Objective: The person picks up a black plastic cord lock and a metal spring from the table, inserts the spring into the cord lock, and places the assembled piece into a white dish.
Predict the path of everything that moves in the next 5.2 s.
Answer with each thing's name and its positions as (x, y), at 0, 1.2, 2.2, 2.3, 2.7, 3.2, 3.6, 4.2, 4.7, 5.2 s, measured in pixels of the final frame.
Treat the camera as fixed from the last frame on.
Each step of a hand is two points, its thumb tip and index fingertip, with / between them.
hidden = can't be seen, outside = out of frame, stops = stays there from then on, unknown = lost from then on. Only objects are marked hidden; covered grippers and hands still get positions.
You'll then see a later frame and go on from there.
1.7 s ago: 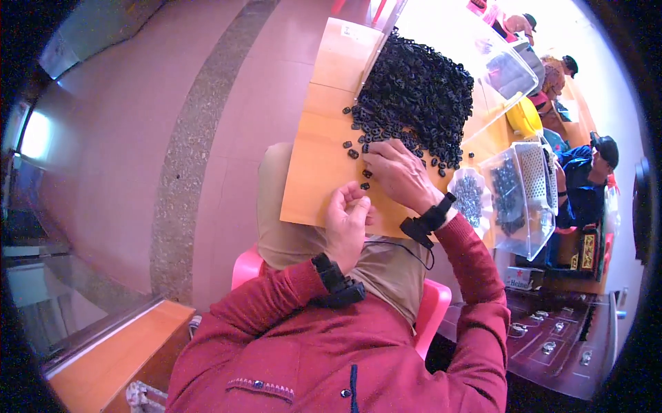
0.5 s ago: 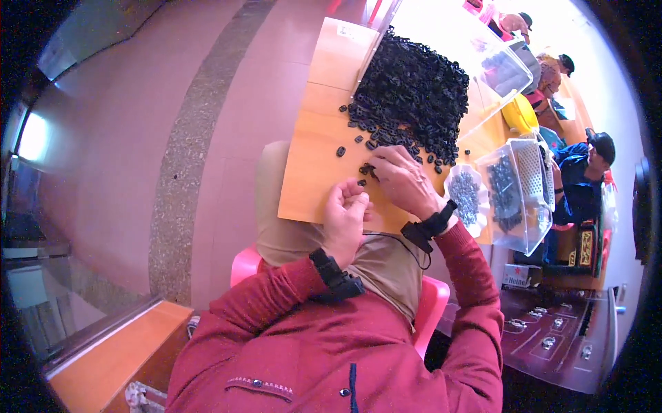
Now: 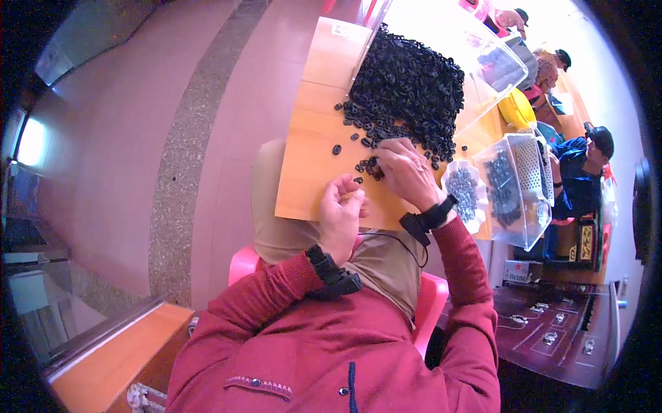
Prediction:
small black cord lock plunger: hidden (390, 159) (382, 187) (381, 190) (377, 201) (383, 204) (389, 206) (380, 210) stops
left hand: (358, 192)/(353, 180) (350, 182)/(345, 172) (347, 180)/(342, 169) unknown
right hand: (388, 165)/(379, 152) (398, 176)/(393, 165) (393, 191)/(395, 186) (385, 194)/(387, 187) (378, 217)/(382, 204) (385, 225)/(384, 222) (391, 213)/(390, 204) (411, 219)/(415, 212) (445, 222)/(453, 211) (442, 221)/(453, 208)

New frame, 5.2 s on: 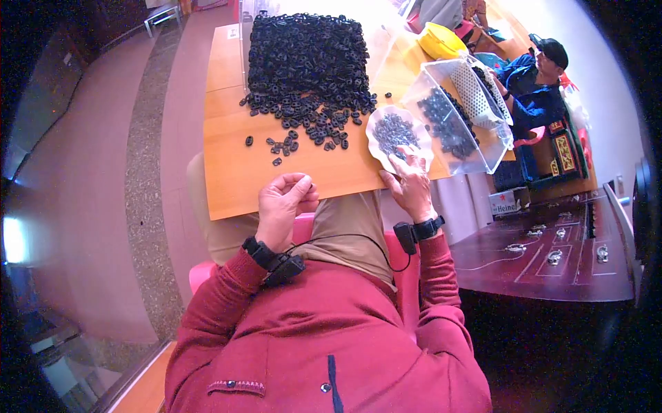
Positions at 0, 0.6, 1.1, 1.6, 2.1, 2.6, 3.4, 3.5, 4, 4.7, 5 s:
small metal spring: hidden hidden hidden hidden hidden (387, 169) (377, 164) (363, 166) (320, 186) stops
right hand: (385, 173)/(393, 156) (386, 173)/(393, 157) (383, 172)/(391, 156) (385, 172)/(393, 157) (384, 173)/(390, 159) (385, 172)/(389, 162) (379, 168)/(380, 163) (367, 171)/(367, 167) (324, 188)/(323, 186) stops

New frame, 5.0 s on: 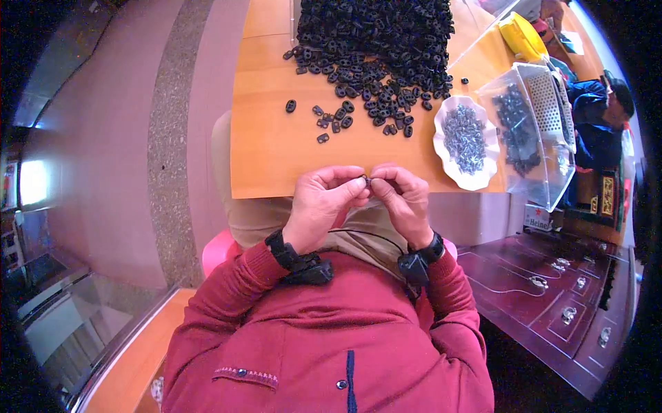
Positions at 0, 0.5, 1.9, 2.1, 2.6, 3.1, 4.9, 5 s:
black oval cord lock housing: (408, 131) (408, 131) (408, 131) (408, 131) (408, 131) (399, 143) (364, 174) (364, 174)
small black cord lock plunger: (366, 180) (366, 180) (365, 177) (363, 175) (361, 173) (362, 173) (350, 166) (352, 167)
small metal spring: (369, 181) (369, 181) (367, 177) (365, 175) (362, 171) (363, 172) (353, 166) (354, 167)
left hand: (358, 180)/(362, 173) (358, 180)/(361, 172) (358, 178)/(361, 171) (357, 177)/(360, 170) (355, 175)/(357, 168) (356, 176)/(356, 169) (345, 170)/(346, 162) (345, 171)/(345, 162)
right hand: (374, 183)/(372, 179) (375, 183)/(373, 180) (372, 180)/(370, 177) (372, 179)/(370, 175) (396, 148)/(399, 139) (402, 149)/(406, 142) (370, 183)/(363, 167) (369, 183)/(362, 167)

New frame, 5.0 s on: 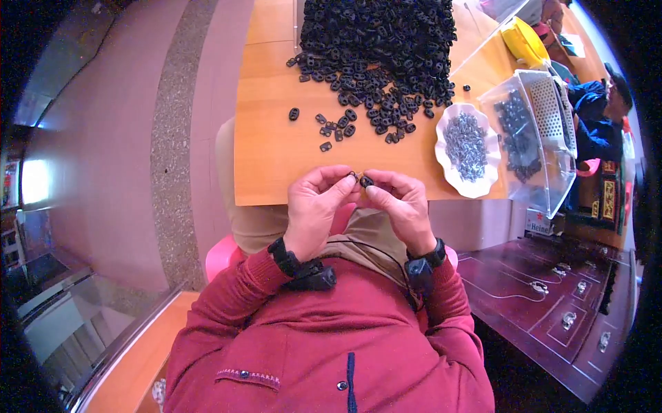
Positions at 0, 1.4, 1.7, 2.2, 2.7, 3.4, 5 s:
small black cord lock plunger: (354, 176) (355, 176) (357, 178) (358, 179) (362, 181) stops
left hand: (348, 179)/(347, 170) (349, 178)/(351, 171) (351, 181)/(353, 173) (352, 182)/(355, 175) (357, 184)/(358, 177) (357, 183)/(362, 176) (359, 182)/(363, 178)
right hand: (371, 191)/(364, 175) (373, 185)/(372, 171) (377, 181)/(374, 165) (377, 182)/(373, 167) (376, 184)/(370, 171) (378, 185)/(372, 171) (363, 195)/(367, 175)

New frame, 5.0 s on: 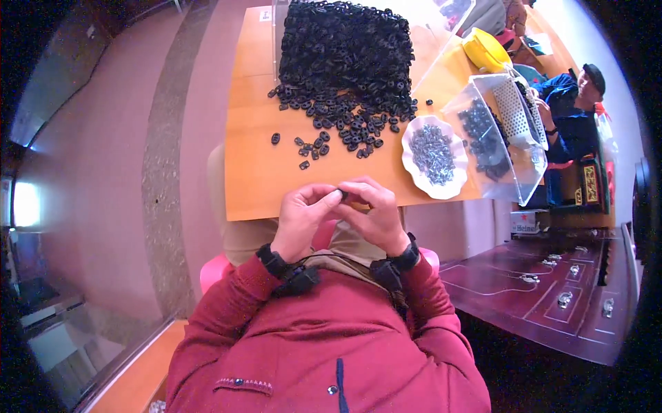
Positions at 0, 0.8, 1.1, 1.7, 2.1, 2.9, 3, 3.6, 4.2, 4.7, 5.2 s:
black oval cord lock housing: (342, 194) (346, 200) (346, 201) (512, 140) hidden hidden hidden hidden hidden hidden hidden
small black cord lock plunger: (341, 194) (344, 199) (345, 200) (512, 140) hidden hidden hidden hidden hidden hidden hidden
small black cord lock plunger: hidden hidden hidden hidden (360, 156) (356, 176) (355, 185) (356, 204) (350, 205) stops
right hand: (341, 205)/(342, 187) (341, 204)/(345, 192) (344, 207)/(346, 195) (512, 144)/(519, 141) (416, 157)/(418, 148) (361, 190)/(362, 182) (359, 201)/(360, 192) (364, 207)/(361, 202) (355, 210)/(354, 202) (417, 188)/(428, 170) (416, 186)/(422, 174)

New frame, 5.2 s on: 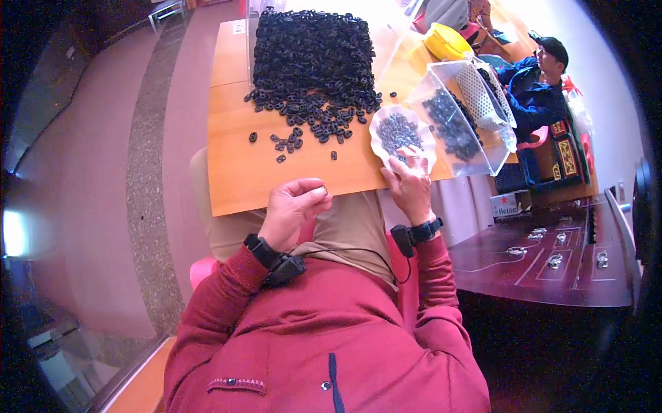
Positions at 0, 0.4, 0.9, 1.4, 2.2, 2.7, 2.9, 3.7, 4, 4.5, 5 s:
small black cord lock plunger: (326, 191) (325, 190) (325, 190) (324, 190) (315, 182) (321, 184) (323, 186) stops
small metal spring: hidden (386, 164) (397, 160) (390, 168) (360, 189) (338, 185) (327, 187) (329, 191) stops
left hand: (319, 190)/(321, 183) (318, 188)/(320, 183) (318, 190)/(319, 183) (318, 190)/(319, 184) (307, 182)/(307, 176) (315, 184)/(317, 178) (317, 186)/(320, 181) (318, 190)/(320, 185) stops
right hand: (387, 170)/(393, 159) (388, 170)/(390, 165) (398, 164)/(400, 160) (394, 172)/(395, 168) (368, 187)/(368, 183) (342, 188)/(339, 182) (332, 192)/(329, 185) (334, 190)/(331, 187) stops

